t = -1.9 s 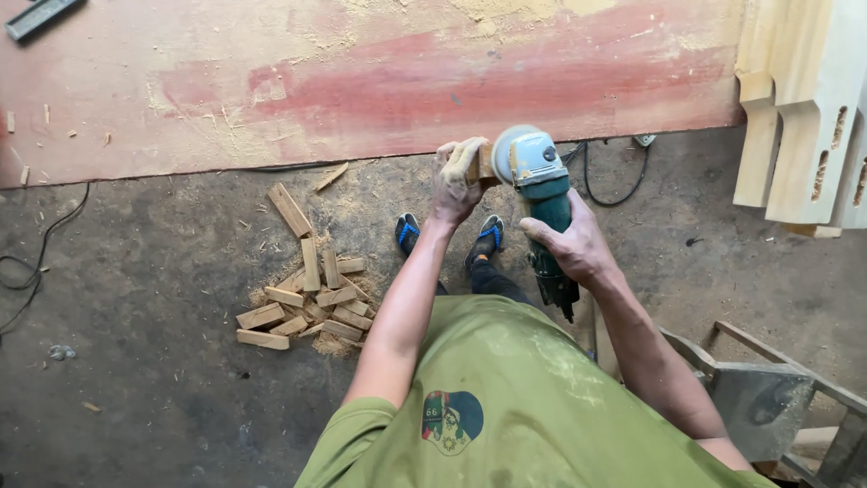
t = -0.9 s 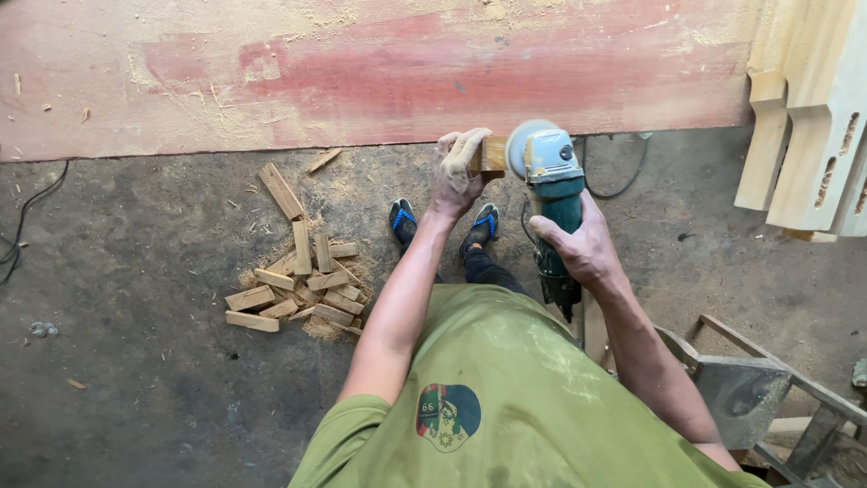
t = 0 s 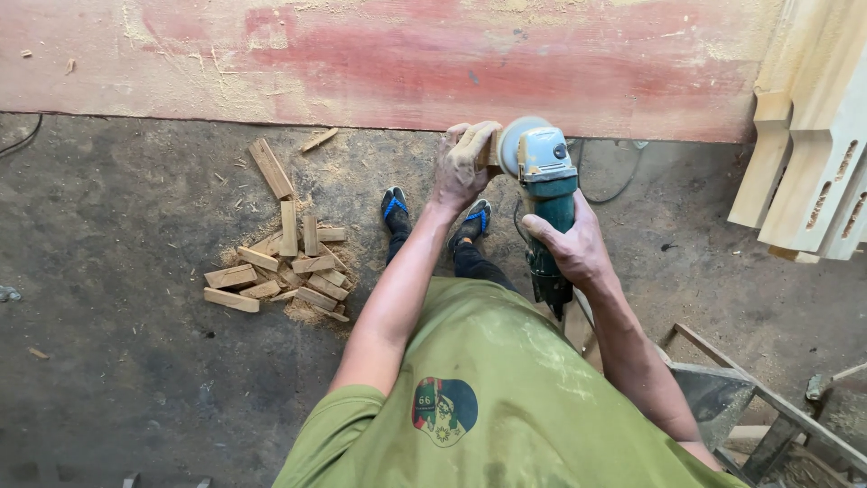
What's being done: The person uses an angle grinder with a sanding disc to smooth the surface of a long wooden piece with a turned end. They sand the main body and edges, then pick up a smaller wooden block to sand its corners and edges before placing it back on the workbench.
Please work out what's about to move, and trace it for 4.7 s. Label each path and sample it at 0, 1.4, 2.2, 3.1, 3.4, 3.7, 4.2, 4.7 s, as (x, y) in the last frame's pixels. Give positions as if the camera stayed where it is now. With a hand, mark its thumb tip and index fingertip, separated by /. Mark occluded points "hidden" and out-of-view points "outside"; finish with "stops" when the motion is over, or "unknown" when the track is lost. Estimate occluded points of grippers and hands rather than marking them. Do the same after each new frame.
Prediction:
green angle grinder: (547, 199) (560, 218) (542, 199) (549, 195) (546, 193) (554, 196) (568, 198) (546, 201)
right hand: (513, 218)/(534, 196) (526, 240)/(546, 214) (509, 223)/(529, 199) (515, 218)/(534, 192) (513, 213)/(532, 190) (520, 217)/(539, 194) (534, 218)/(553, 194) (514, 223)/(533, 199)

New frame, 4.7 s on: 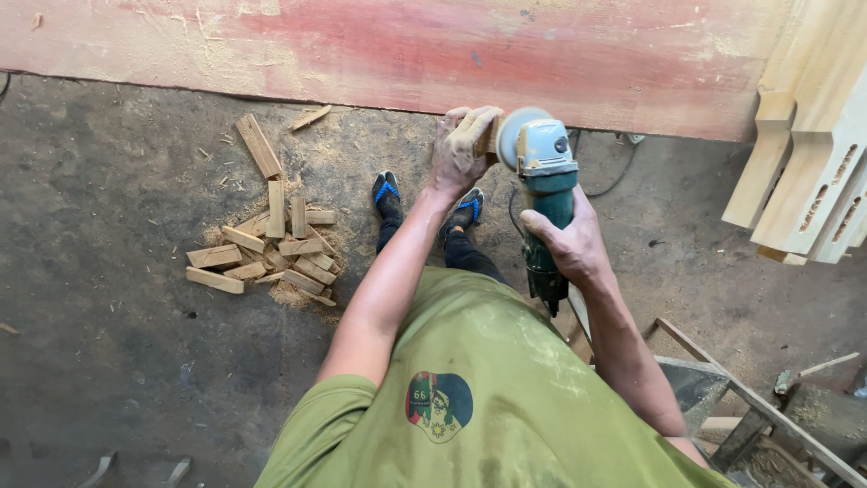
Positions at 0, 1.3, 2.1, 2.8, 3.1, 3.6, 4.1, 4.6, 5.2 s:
green angle grinder: (546, 192) (544, 200) (587, 215) (615, 238) (604, 228) (575, 197) (555, 181) (565, 187) (556, 180)
long wooden piece with turned end: (489, 138) (488, 137) (511, 140) (485, 146) (511, 147) (510, 136) (495, 133) (502, 135) (495, 133)
left hand: (508, 155)/(501, 112) (504, 149)/(499, 111) (535, 173)/(495, 107) (518, 159)/(466, 116) (519, 173)/(513, 130) (524, 158)/(515, 117) stops
right hand: (512, 214)/(533, 190) (514, 225)/(533, 198) (547, 234)/(566, 210) (583, 251)/(599, 236) (570, 247)/(590, 220) (542, 213)/(560, 185) (521, 202)/(542, 178) (531, 202)/(550, 180) (525, 201)/(544, 176)

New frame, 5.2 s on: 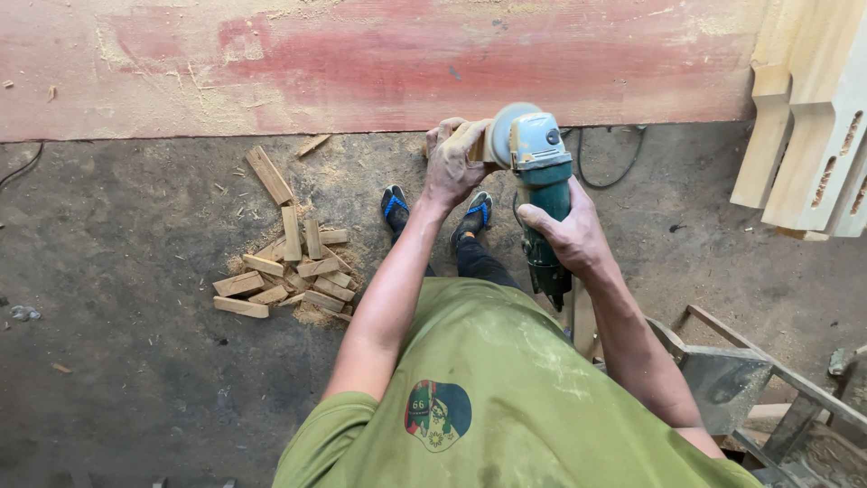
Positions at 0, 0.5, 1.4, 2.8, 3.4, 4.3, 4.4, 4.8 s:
green angle grinder: (540, 187) (544, 187) (539, 199) (545, 184) (571, 184) (562, 202) (565, 203) (573, 205)
long wooden piece with turned end: (480, 145) (481, 145) (479, 146) (480, 145) (494, 144) stops
right hand: (511, 211)/(529, 184) (511, 208)/(528, 181) (511, 226)/(528, 197) (511, 207)/(531, 182) (539, 207)/(558, 182) (529, 227)/(546, 200) (533, 229)/(551, 202) (538, 228)/(557, 199)

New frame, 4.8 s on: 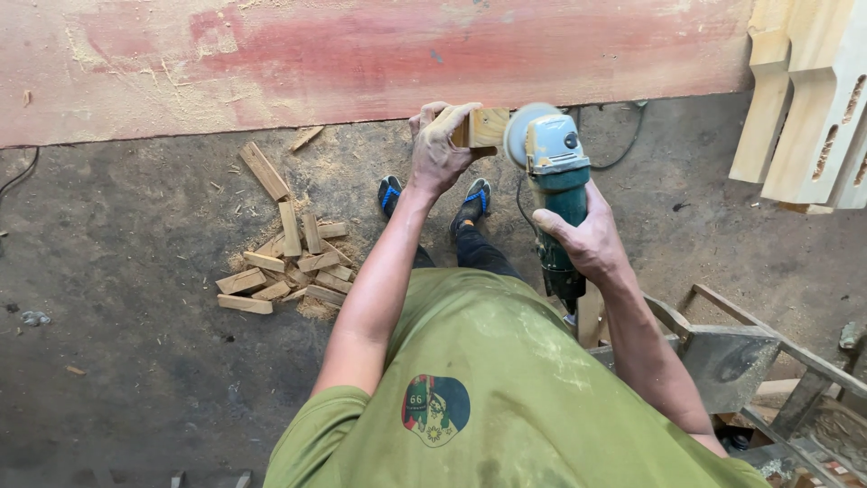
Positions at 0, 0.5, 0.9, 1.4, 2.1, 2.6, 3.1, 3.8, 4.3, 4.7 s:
green angle grinder: (559, 190) (617, 194) (700, 217) (732, 209) (678, 164) (645, 122) (689, 92) (711, 106) (690, 81) (686, 71)
long wooden piece with turned end: (484, 130) (468, 151) (417, 252) (494, 92) outside outside (382, 0) outside stops
left hand: (497, 152)/(479, 108) (487, 163)/(463, 129) (480, 249)/(463, 259) (506, 102)/(441, 44) (462, 0)/outside (481, 3)/outside outside outside outside outside
right hand: (525, 215)/(544, 184) (584, 214)/(599, 195) (664, 225)/(678, 209) (694, 223)/(703, 208) (639, 164)/(654, 154) (617, 121)/(639, 107) (666, 106)/(669, 88) (681, 122)/(695, 103) (653, 95)/(668, 86) (631, 91)/(667, 66)

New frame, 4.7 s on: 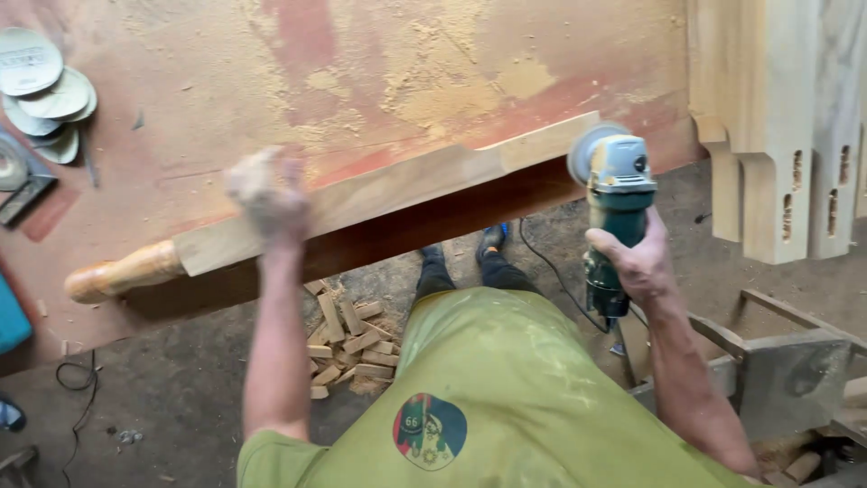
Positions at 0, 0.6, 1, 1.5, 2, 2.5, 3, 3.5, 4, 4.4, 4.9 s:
green angle grinder: (616, 210) (577, 195) (581, 195) (621, 183) (641, 178) (588, 198) (570, 200) (575, 198) (599, 194) (627, 185) (642, 186)
long wooden piece with turned end: (355, 203) (404, 186) (401, 186) (410, 182) (431, 179) (434, 174) stops
left hand: (280, 158)/(273, 150) (420, 150)/(407, 162) (416, 151)/(403, 162) (417, 152)/(404, 163) (419, 152)/(408, 164) (417, 152)/(405, 165) (420, 152)/(408, 164) (419, 152)/(406, 164) (418, 153)/(406, 166) stops
right hand: (575, 233)/(602, 203) (558, 222)/(574, 195) (564, 221)/(580, 195) (597, 202)/(614, 179) (618, 197)/(637, 178) (573, 221)/(588, 200) (560, 225)/(572, 199) (561, 223)/(576, 198) (582, 218)/(598, 195) (607, 208)/(622, 185) (620, 201)/(638, 185)

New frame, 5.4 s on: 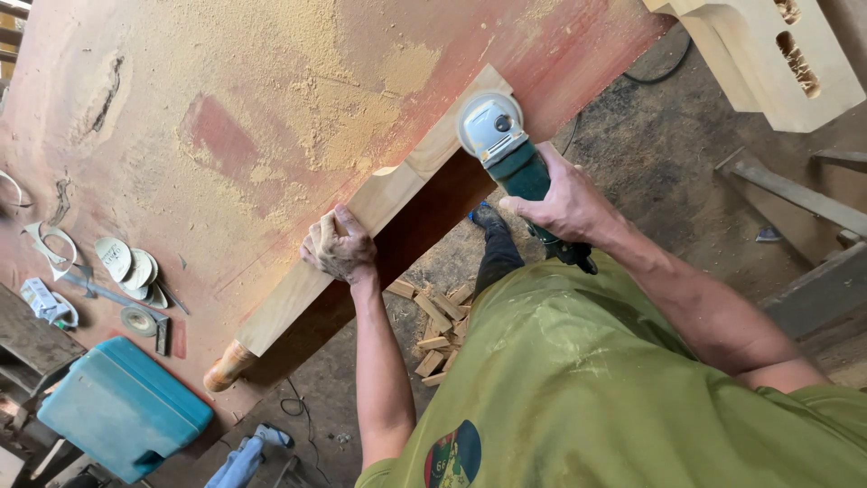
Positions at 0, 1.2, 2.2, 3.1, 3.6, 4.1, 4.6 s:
green angle grinder: (515, 165) (501, 176) (549, 142) (503, 177) (515, 162) (587, 148) (666, 148)
long wooden piece with turned end: (359, 221) (359, 221) (362, 223) (361, 223) (362, 223) (349, 216) (322, 211)
left hand: (340, 207)/(342, 218) (341, 208)/(343, 219) (340, 207)/(343, 220) (340, 207)/(343, 219) (342, 208)/(343, 218) (375, 218)/(327, 193) (317, 226)/(295, 200)
right hand: (507, 202)/(524, 162) (494, 210)/(510, 174) (529, 176)/(551, 140) (498, 213)/(514, 176) (506, 196)/(526, 159) (560, 196)/(586, 151) (624, 189)/(650, 147)

